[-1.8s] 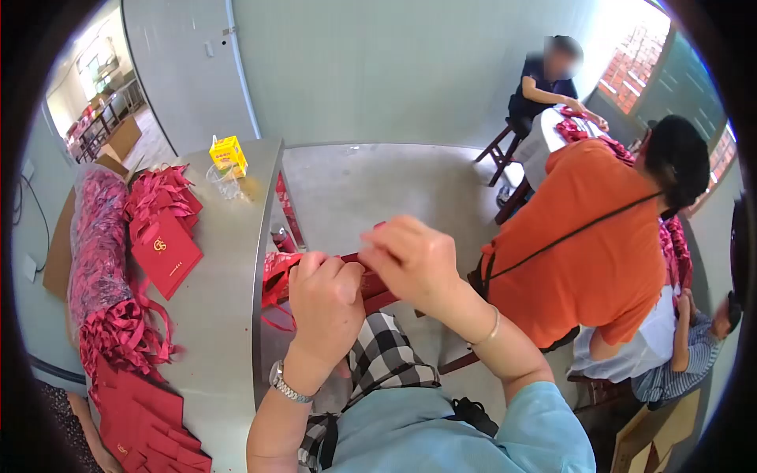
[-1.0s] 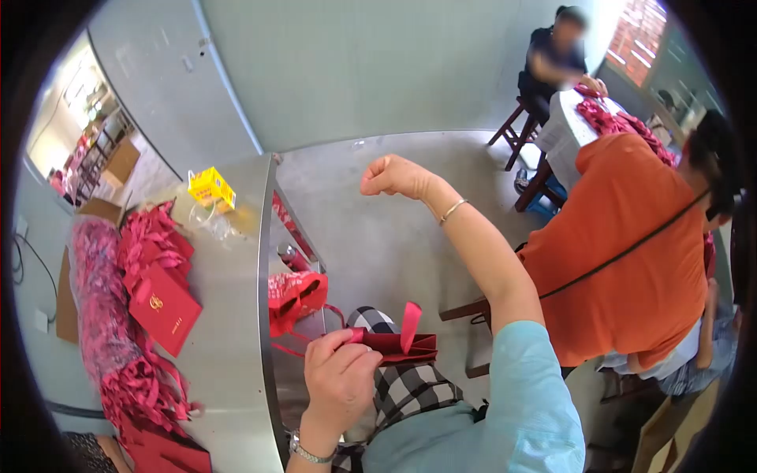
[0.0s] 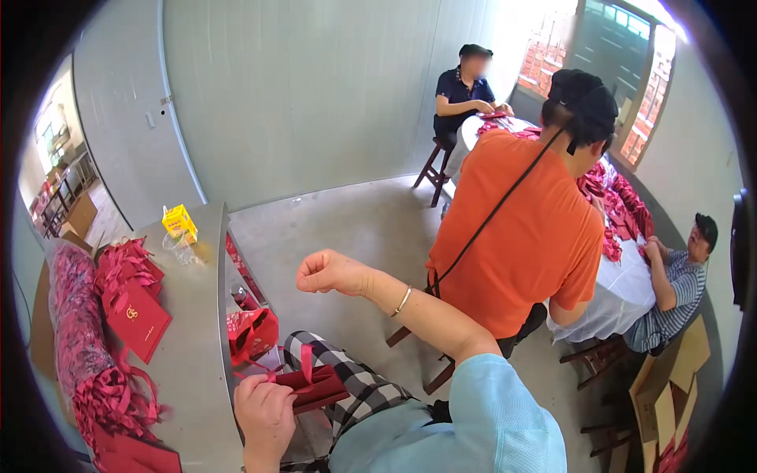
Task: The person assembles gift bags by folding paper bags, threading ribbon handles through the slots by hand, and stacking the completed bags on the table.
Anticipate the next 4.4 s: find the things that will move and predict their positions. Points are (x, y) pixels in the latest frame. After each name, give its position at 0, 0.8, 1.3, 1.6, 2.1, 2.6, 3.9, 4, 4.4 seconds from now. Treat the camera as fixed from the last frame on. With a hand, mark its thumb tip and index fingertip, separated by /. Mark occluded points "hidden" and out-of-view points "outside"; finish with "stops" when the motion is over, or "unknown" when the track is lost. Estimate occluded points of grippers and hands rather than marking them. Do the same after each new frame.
red paper gift bag with gold logo: (311, 389) (285, 416) (308, 416) (309, 418) (313, 419) (316, 417) (310, 415) (310, 427) (250, 398)
left hand: (293, 397)/(289, 392) (256, 420)/(246, 417) (270, 417)/(261, 408) (274, 418)/(266, 409) (271, 418)/(262, 406) (272, 419)/(265, 406) (264, 417)/(258, 406) (267, 417)/(264, 410) (226, 421)/(214, 407)
right hand: (299, 285)/(302, 288) (276, 397)/(252, 359) (298, 395)/(294, 388) (300, 399)/(293, 392) (301, 395)/(297, 389) (303, 396)/(296, 392) (294, 397)/(289, 391) (298, 395)/(290, 387) (239, 369)/(225, 363)

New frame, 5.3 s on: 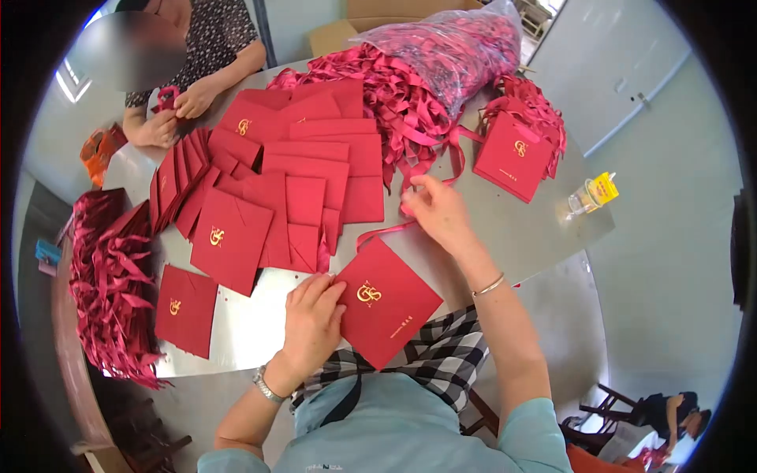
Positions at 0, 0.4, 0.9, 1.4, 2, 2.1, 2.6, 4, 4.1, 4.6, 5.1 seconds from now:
red paper gift bag with gold logo: (382, 302) (337, 325) (335, 401) outside outside (297, 472) outside outside outside outside outside
pink satin ribbon handle: (409, 189) (449, 189) (313, 345) outside (253, 461) (249, 455) outside outside outside outside outside
left hand: (339, 309)/(341, 285) (295, 337)/(292, 316) (320, 413)/(307, 409) outside (275, 472)/(268, 472) (267, 472)/outside outside outside outside outside outside
right hand: (406, 204)/(409, 188) (450, 201)/(444, 170) (332, 405)/(299, 385) outside (252, 468)/(244, 462) (252, 464)/(248, 459) outside (261, 471)/(259, 471) outside outside outside

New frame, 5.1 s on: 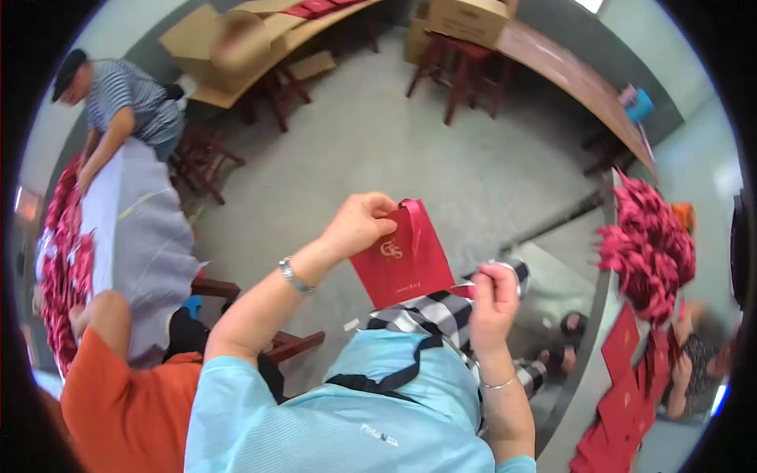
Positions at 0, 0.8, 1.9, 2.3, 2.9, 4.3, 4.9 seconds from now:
red paper gift bag with gold logo: (400, 258) (421, 305) (416, 317) (415, 310) (409, 304) (416, 310) (416, 293)
pink satin ribbon handle: (468, 290) (443, 279) (441, 263) (443, 271) (411, 260) (443, 283) (467, 301)
left hand: (392, 225)/(397, 214) (428, 277)/(435, 274) (428, 274)/(431, 271) (429, 271)/(432, 274) (376, 233)/(380, 235) (397, 296)/(397, 284) (399, 265)/(396, 264)
right hand: (477, 273)/(478, 268) (446, 281)/(450, 282) (440, 268)/(444, 256) (435, 281)/(440, 265) (445, 285)/(440, 265) (443, 293)/(446, 269) (481, 340)/(468, 316)

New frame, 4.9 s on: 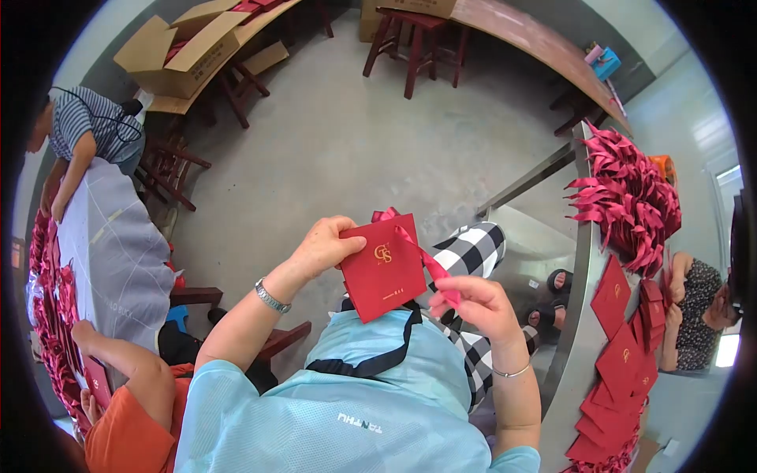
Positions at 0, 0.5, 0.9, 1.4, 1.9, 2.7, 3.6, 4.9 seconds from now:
red paper gift bag with gold logo: (383, 266) (407, 290) (408, 297) (404, 301) (406, 299) (397, 255) (378, 280) (378, 281)
pink satin ribbon handle: (433, 267) (426, 254) (409, 254) (409, 253) (407, 254) (398, 211) (399, 250) (384, 245)
left hand: (361, 240)/(359, 240) (382, 274)/(387, 267) (392, 277)/(394, 262) (393, 279)/(403, 267) (386, 279)/(389, 270) (372, 240)/(377, 233) (364, 264)/(371, 261) (364, 262)/(365, 268)
right hand: (454, 307)/(436, 283) (421, 293)/(428, 282) (411, 269)/(419, 266) (412, 276)/(414, 270) (415, 260)/(418, 261) (413, 221)/(412, 213) (378, 259)/(382, 262) (365, 275)/(376, 258)

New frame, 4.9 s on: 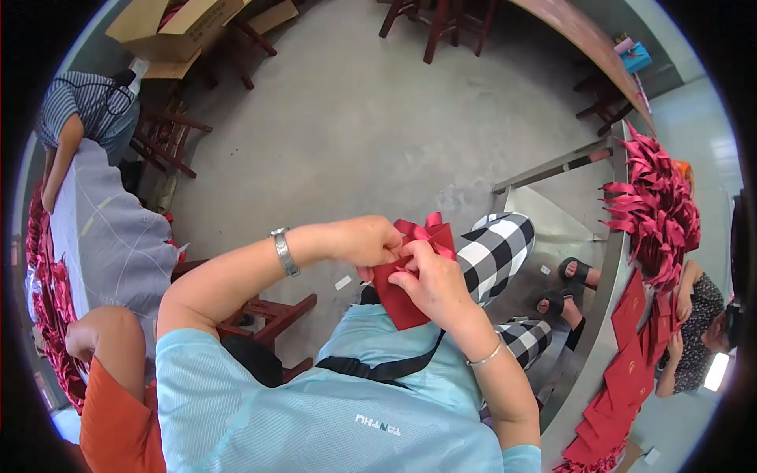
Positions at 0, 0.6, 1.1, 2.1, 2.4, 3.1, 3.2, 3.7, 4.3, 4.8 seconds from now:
red paper gift bag with gold logo: (408, 284) (425, 281) (435, 282) (432, 287) (433, 285) (428, 279) (432, 279) (453, 289) (478, 297) (499, 298)
pink satin ribbon handle: (416, 242) (438, 275) (449, 270) (428, 256) (421, 253) (414, 248) (418, 248) (446, 255) (481, 263) (502, 262)
left hand: (392, 261)/(393, 266) (393, 257)/(392, 260) (381, 246)/(388, 240) (423, 224)/(431, 216) (423, 229)/(423, 229) (372, 237)/(374, 232) (372, 240)/(374, 237) (376, 268)/(378, 264) (416, 258)/(419, 245) (442, 258)/(448, 249)
right hand: (394, 278)/(407, 258) (477, 227)/(472, 212) (463, 252)/(460, 234) (460, 259)/(456, 242) (457, 260)/(455, 246) (449, 258)/(448, 250) (454, 260)/(452, 252) (485, 267)/(483, 256) (516, 277)/(514, 264) (536, 282)/(535, 267)

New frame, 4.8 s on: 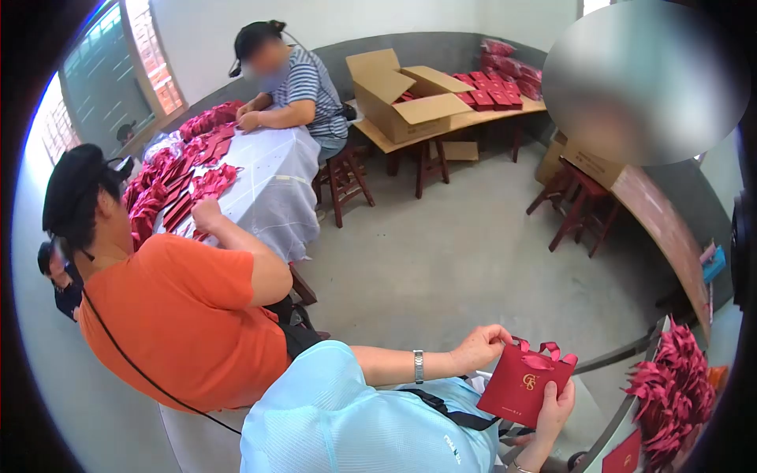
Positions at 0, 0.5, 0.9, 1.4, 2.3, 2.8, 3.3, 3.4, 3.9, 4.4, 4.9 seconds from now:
red paper gift bag with gold logo: (524, 385) (577, 442) outside outside outside outside outside outside outside stops
pink satin ribbon handle: (536, 361) (591, 423) outside hidden outside outside outside outside outside outside outside
left hand: (503, 344)/(509, 341) (584, 421)/(595, 418) outside unknown
right hand: (552, 381)/(555, 374) (579, 447)/(587, 450) outside outside outside outside outside outside stops

